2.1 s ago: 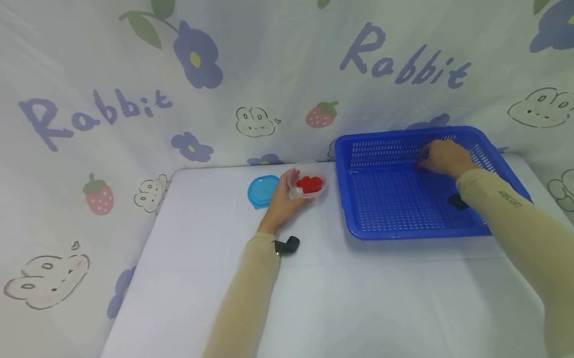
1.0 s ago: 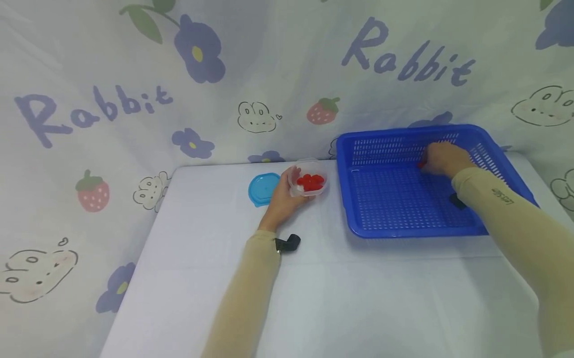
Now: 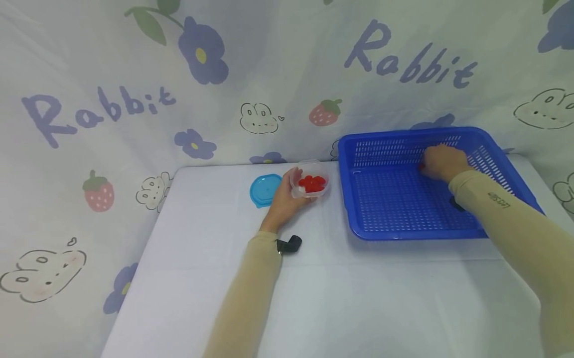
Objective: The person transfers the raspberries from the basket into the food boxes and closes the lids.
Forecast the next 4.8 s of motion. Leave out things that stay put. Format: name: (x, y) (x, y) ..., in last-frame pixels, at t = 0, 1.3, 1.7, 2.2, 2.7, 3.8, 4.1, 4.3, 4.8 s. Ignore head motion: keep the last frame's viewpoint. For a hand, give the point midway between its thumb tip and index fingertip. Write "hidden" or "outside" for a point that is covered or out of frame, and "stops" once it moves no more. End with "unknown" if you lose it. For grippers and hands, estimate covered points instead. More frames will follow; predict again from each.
red raspberry: (421, 167) (393, 163) (385, 158) (371, 154) (356, 155) (320, 170) (315, 171) (313, 174) (309, 179)
right hand: (419, 170) (387, 165) (378, 161) (363, 157) (347, 158) (312, 172) (308, 174) stops

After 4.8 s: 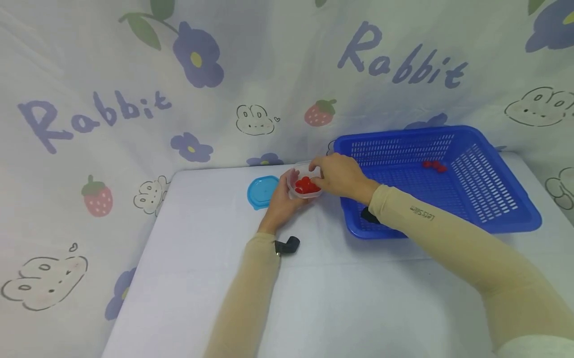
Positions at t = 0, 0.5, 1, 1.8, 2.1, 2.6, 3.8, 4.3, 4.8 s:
right hand: (302, 176) (310, 172) (333, 167) (374, 160) (388, 158) (408, 154) (425, 167) stops

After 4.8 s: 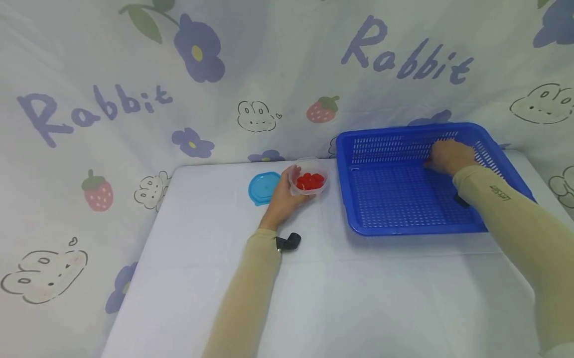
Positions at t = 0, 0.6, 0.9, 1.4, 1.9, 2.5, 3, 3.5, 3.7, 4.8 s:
red raspberry: hidden hidden hidden (410, 150) (403, 147) (391, 156) (368, 168) (341, 174) (331, 173) (302, 178)
right hand: (425, 165) (424, 164) (417, 163) (400, 154) (393, 150) (380, 160) (359, 171) (331, 177) (322, 176) (293, 180)

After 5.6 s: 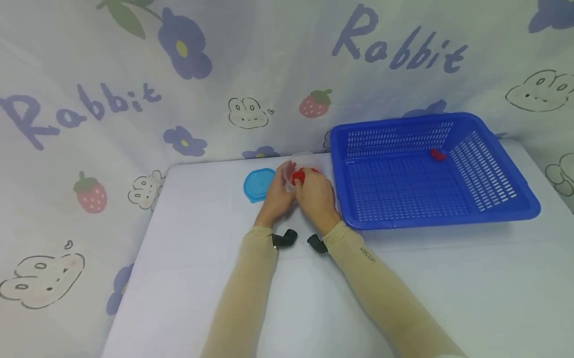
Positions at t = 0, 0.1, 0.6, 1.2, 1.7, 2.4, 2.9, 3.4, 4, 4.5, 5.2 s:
right hand: (291, 176) (290, 176) (278, 176) (280, 171) (302, 160) (354, 160) (386, 155) (414, 137) (429, 129) (436, 140) (433, 149)

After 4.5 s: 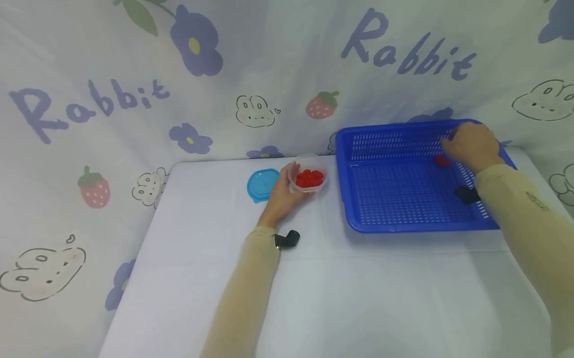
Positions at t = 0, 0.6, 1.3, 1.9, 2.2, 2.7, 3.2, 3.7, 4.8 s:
red raspberry: (439, 159) (439, 159) hidden hidden hidden (428, 153) (415, 148) (403, 143) (354, 148)
right hand: (442, 145) (438, 154) (435, 162) (432, 160) (432, 158) (427, 158) (408, 149) (393, 145) (345, 152)

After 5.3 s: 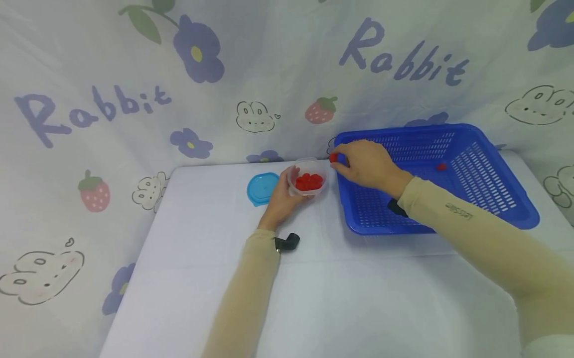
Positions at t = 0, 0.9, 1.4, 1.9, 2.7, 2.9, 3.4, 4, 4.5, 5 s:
red raspberry: (334, 157) (317, 173) (316, 173) (315, 178) hidden hidden hidden hidden hidden hidden
right hand: (323, 162) (309, 176) (308, 174) (311, 171) (345, 157) (352, 158) (378, 159) (403, 156) (418, 155) (430, 162)

